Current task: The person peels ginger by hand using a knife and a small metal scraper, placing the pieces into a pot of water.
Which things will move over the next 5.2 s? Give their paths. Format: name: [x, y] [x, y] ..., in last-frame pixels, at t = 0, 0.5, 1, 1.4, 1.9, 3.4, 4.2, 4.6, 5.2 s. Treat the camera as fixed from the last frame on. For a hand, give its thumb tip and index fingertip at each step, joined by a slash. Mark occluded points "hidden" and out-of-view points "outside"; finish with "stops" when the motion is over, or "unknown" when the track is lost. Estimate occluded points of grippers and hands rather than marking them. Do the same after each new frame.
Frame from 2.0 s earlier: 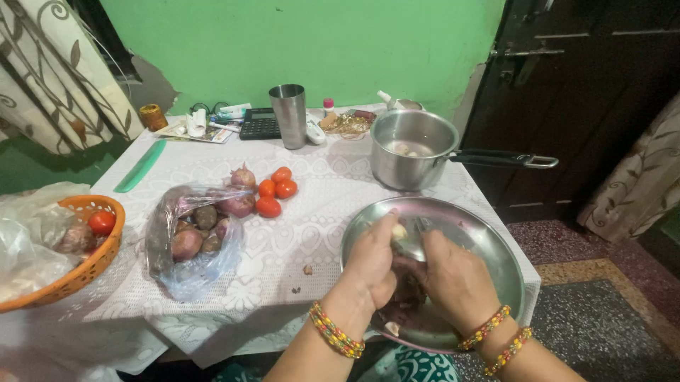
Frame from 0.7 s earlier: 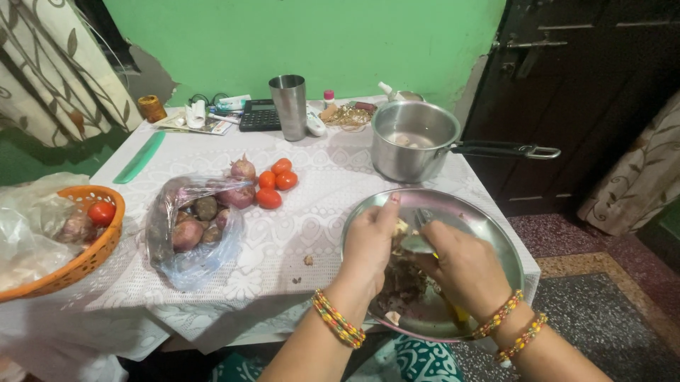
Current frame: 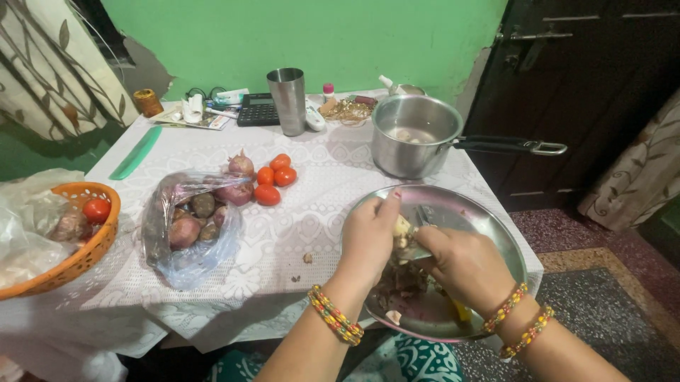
pale peeled ginger piece: [402, 230] [397, 230] [394, 231] [386, 232] [390, 228] [405, 234] [405, 233] [405, 234] [405, 240]
small metal scraper: [419, 247] [416, 242] [426, 230] [406, 238] [405, 251] [413, 260] [418, 249] [422, 248] [420, 261]
left hand: [396, 194]/[398, 219] [388, 193]/[401, 212] [391, 200]/[394, 209] [382, 201]/[385, 210] [382, 196]/[386, 208] [405, 200]/[397, 222] [405, 190]/[404, 213] [403, 190]/[401, 222] [405, 190]/[401, 232]
right hand: [424, 260]/[425, 243] [412, 254]/[427, 239] [413, 252]/[426, 225] [405, 254]/[418, 233] [406, 255]/[410, 241] [428, 260]/[427, 247] [421, 261]/[433, 243] [422, 262]/[432, 242] [426, 261]/[432, 250]

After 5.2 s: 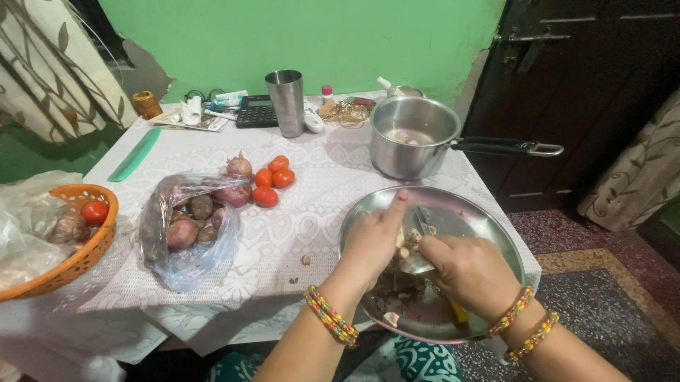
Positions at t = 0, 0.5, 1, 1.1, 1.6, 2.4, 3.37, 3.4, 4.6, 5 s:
pale peeled ginger piece: [403, 243] [402, 236] [401, 238] [398, 235] [401, 232] [409, 233] [383, 226] [382, 226] [371, 239] [379, 244]
small metal scraper: [418, 264] [436, 244] [418, 259] [418, 261] [445, 240] [435, 230] [422, 218] [420, 218] [399, 224] [399, 238]
left hand: [402, 193]/[398, 235] [393, 193]/[404, 221] [396, 193]/[404, 221] [386, 190]/[400, 219] [394, 204]/[405, 220] [400, 206]/[411, 226] [399, 226]/[393, 224] [397, 226]/[392, 225] [364, 205]/[378, 218] [382, 210]/[383, 220]
right hand: [424, 264]/[429, 253] [415, 259]/[430, 233] [418, 270]/[424, 250] [423, 265]/[426, 251] [424, 247]/[436, 231] [421, 242]/[432, 232] [409, 230]/[413, 223] [408, 230]/[413, 224] [401, 233]/[403, 223] [402, 263]/[406, 227]

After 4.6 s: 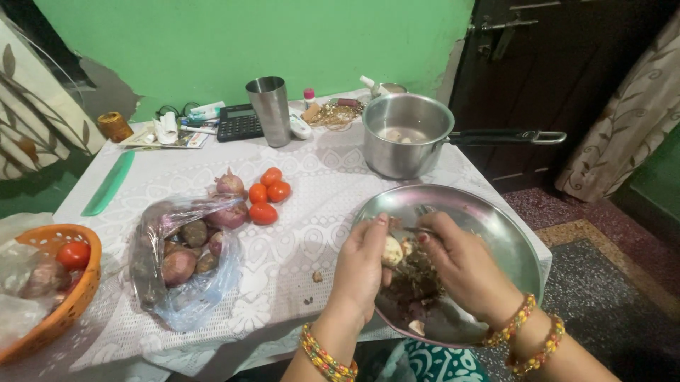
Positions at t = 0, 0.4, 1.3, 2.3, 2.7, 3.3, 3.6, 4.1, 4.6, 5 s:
pale peeled ginger piece: [392, 251] [402, 256] [433, 259] [425, 248] [432, 258] [426, 251] [432, 257] [419, 242] [422, 240] [409, 239]
small metal scraper: [419, 231] [423, 248] [454, 252] [455, 266] [460, 258] [465, 248] [454, 254] [457, 254] [452, 247] [457, 237]
left hand: [381, 216]/[396, 227] [402, 221]/[402, 229] [442, 219]/[430, 236] [425, 215]/[431, 229] [441, 224]/[435, 235] [430, 219]/[434, 230] [440, 223]/[439, 234] [411, 206]/[425, 223] [411, 208]/[426, 220] [396, 220]/[410, 221]
right hand: [423, 241]/[422, 230] [430, 274]/[428, 235] [455, 277]/[460, 243] [456, 273]/[467, 250] [447, 281]/[462, 246] [444, 274]/[456, 239] [440, 285]/[449, 247] [453, 263]/[464, 245] [451, 258]/[448, 243] [457, 253]/[454, 231]

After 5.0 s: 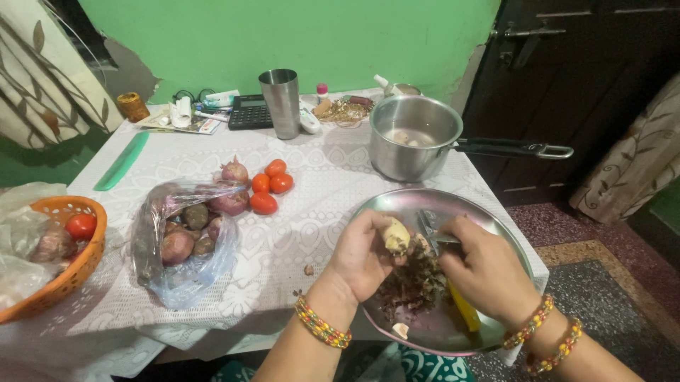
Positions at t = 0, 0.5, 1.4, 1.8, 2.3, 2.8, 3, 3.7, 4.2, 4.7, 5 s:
pale peeled ginger piece: [396, 237] [403, 247] [390, 221] [395, 229] [390, 232] [397, 229] [396, 229] [404, 218] [415, 222] [417, 218] [408, 235]
small metal scraper: [445, 239] [415, 239] [404, 241] [416, 237] [405, 236] [404, 252] [411, 235] [447, 224] [432, 223] [437, 231] [442, 230]
left hand: [386, 217]/[400, 219] [401, 216]/[415, 220] [372, 205]/[389, 210] [399, 207]/[408, 212] [399, 210]/[406, 220] [396, 212]/[407, 221] [396, 214]/[407, 222] [392, 203]/[405, 205] [405, 202]/[419, 220] [407, 198]/[421, 219] [413, 209]/[420, 223]
right hand: [443, 255]/[443, 233] [413, 265]/[434, 237] [415, 252]/[421, 239] [407, 259]/[438, 232] [402, 257]/[423, 228] [419, 248]/[426, 243] [408, 252]/[425, 228] [446, 241]/[451, 220] [414, 246]/[440, 222] [432, 241]/[442, 231] [427, 248]/[440, 226]

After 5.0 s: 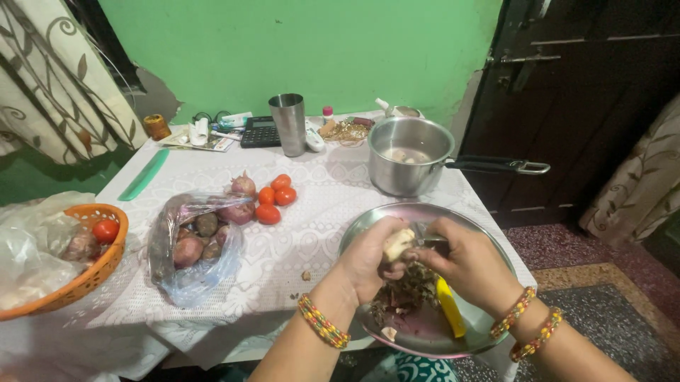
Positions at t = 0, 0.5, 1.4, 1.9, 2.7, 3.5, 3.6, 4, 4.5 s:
pale peeled ginger piece: [398, 244] [404, 244] [401, 227] [397, 232] [400, 229] [409, 225] [404, 227] [395, 195] [412, 163]
small metal scraper: [430, 240] [422, 240] [419, 241] [428, 236] [419, 236] [417, 237] [419, 248] [432, 224] [431, 210]
left hand: [403, 220]/[410, 232] [400, 217]/[419, 225] [383, 203]/[409, 215] [384, 215]/[404, 219] [390, 204]/[402, 214] [397, 214]/[408, 217] [391, 209]/[403, 214] [407, 198]/[396, 181] [412, 159]/[418, 162]
right hand: [416, 256]/[429, 237] [410, 263]/[428, 240] [407, 258]/[430, 239] [401, 260]/[432, 234] [412, 254]/[434, 240] [431, 246]/[438, 236] [436, 247]/[439, 242] [436, 235]/[444, 222] [431, 233]/[440, 225]

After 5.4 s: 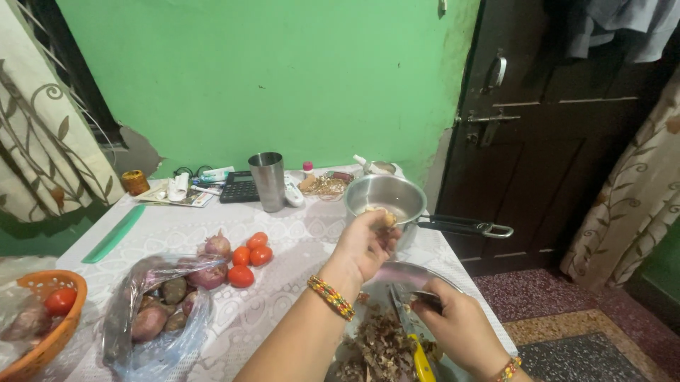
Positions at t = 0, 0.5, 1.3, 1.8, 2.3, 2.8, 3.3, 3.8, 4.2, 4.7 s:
small metal scraper: [424, 296] [427, 303] [418, 295] [384, 295] [363, 283] [293, 284] [264, 295] [270, 298] [271, 304] [279, 305]
left hand: [382, 212]/[387, 218] [388, 206]/[393, 209] [376, 243]/[384, 250] [350, 280]/[358, 275] [250, 285]/[248, 285] [160, 309]/[159, 304] [188, 294]/[183, 290] [183, 281]/[181, 276] [196, 289]/[183, 279] [201, 282]/[182, 266]
right hand: [411, 305]/[417, 294] [413, 310]/[418, 302] [402, 308]/[408, 298] [376, 302]/[379, 288] [353, 299]/[370, 277] [285, 298]/[298, 294] [250, 308]/[266, 301] [257, 311]/[274, 304] [257, 319]/[275, 312] [268, 319]/[278, 309]

